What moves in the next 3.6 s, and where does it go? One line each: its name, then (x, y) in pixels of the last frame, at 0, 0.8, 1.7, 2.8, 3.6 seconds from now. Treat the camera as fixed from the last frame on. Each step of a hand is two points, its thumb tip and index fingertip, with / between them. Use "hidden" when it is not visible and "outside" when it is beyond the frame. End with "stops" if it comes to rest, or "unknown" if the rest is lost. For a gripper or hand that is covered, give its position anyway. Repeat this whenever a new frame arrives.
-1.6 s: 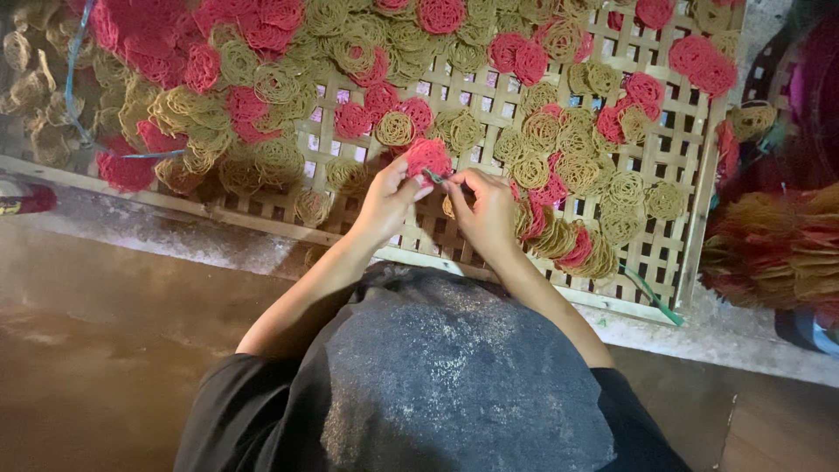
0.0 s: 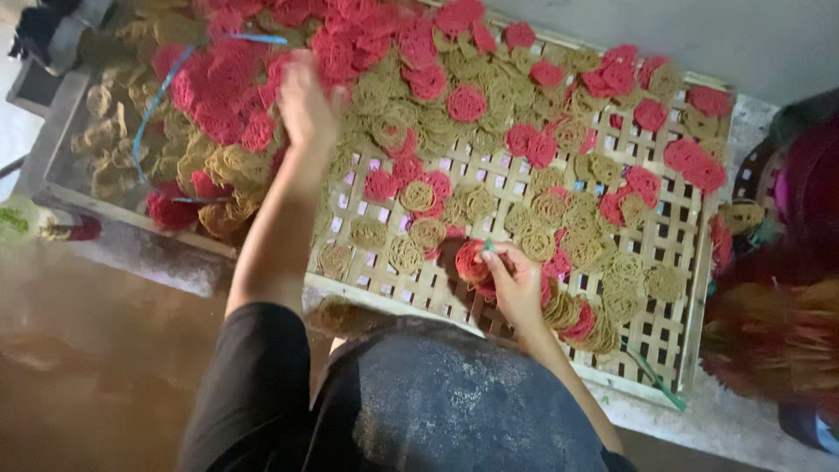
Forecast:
red noodle cracker: hidden (434, 219) (460, 240) (461, 237) hidden
red noodle cracker: hidden (399, 146) (399, 146) (405, 143) (447, 221)
left hand: (335, 75)/(309, 34) (415, 219)/(428, 209) (442, 252)/(454, 234) (379, 145)/(405, 112) (425, 221)/(434, 208)
right hand: (486, 255)/(481, 255) (471, 253)/(471, 253) (465, 246)/(472, 250) (475, 254)/(474, 245) (462, 255)/(467, 257)

